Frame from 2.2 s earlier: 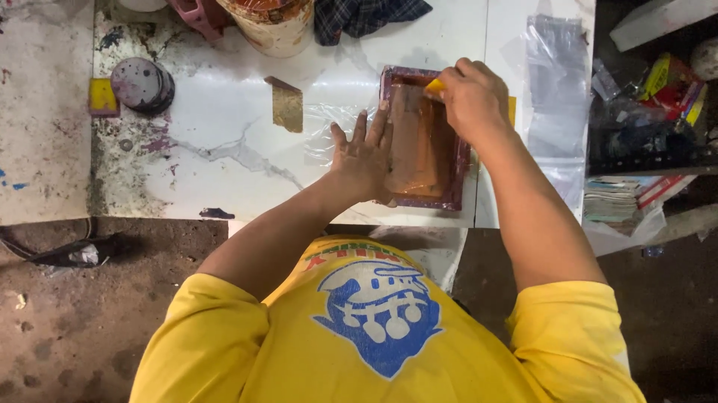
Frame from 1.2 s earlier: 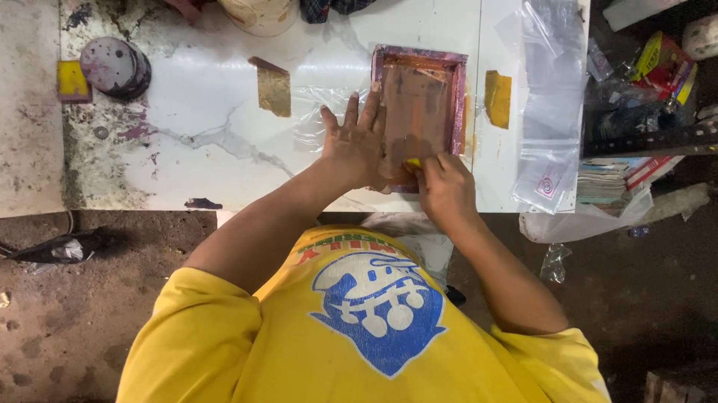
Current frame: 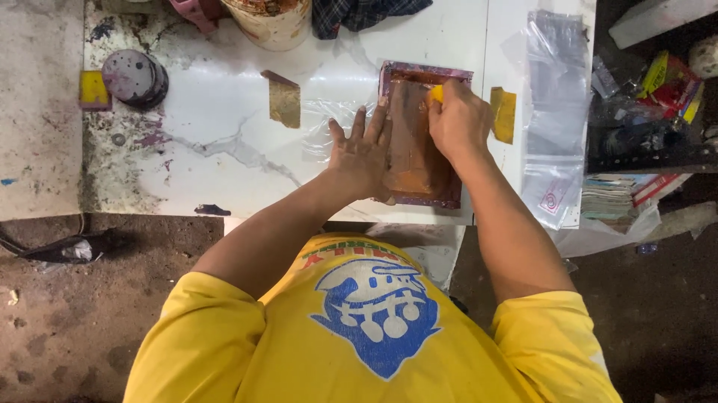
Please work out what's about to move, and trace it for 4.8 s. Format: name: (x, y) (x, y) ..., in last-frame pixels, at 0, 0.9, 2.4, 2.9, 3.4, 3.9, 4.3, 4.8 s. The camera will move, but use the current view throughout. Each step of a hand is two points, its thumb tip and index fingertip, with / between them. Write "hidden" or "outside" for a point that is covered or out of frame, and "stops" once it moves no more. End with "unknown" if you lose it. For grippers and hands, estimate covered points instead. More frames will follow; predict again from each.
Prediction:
small yellow squeegee: (436, 94) (406, 92) (435, 97) (434, 82) (424, 132) (422, 180) (436, 98) (440, 88)
right hand: (434, 102)/(441, 101) (417, 91)/(411, 88) (430, 108)/(440, 101) (449, 87)/(444, 90) (430, 134)/(437, 139) (428, 184)/(433, 181) (440, 103)/(449, 83) (442, 97)/(451, 65)

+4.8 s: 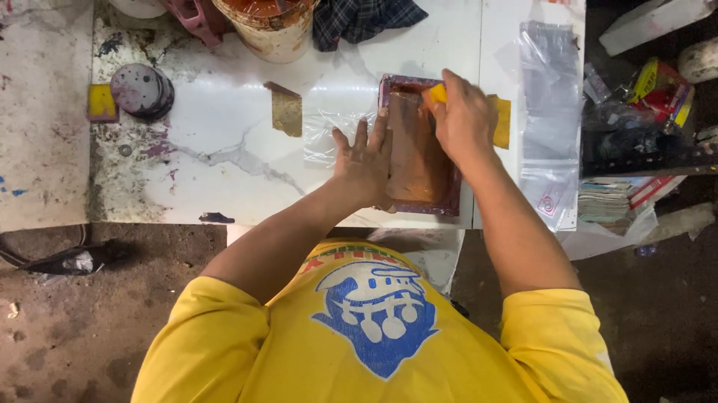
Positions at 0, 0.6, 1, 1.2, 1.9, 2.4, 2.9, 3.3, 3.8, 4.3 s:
small yellow squeegee: (438, 95) (416, 155) (415, 187) (415, 177) (435, 104) (424, 95) (418, 187) (416, 193) (439, 100) (431, 91)
right hand: (440, 104)/(447, 73) (417, 155)/(417, 159) (418, 190)/(422, 190) (413, 180)/(417, 178) (434, 109)/(441, 104) (434, 96)/(435, 100) (419, 196)/(427, 200) (413, 212)/(421, 202) (432, 108)/(443, 91) (436, 102)/(442, 80)

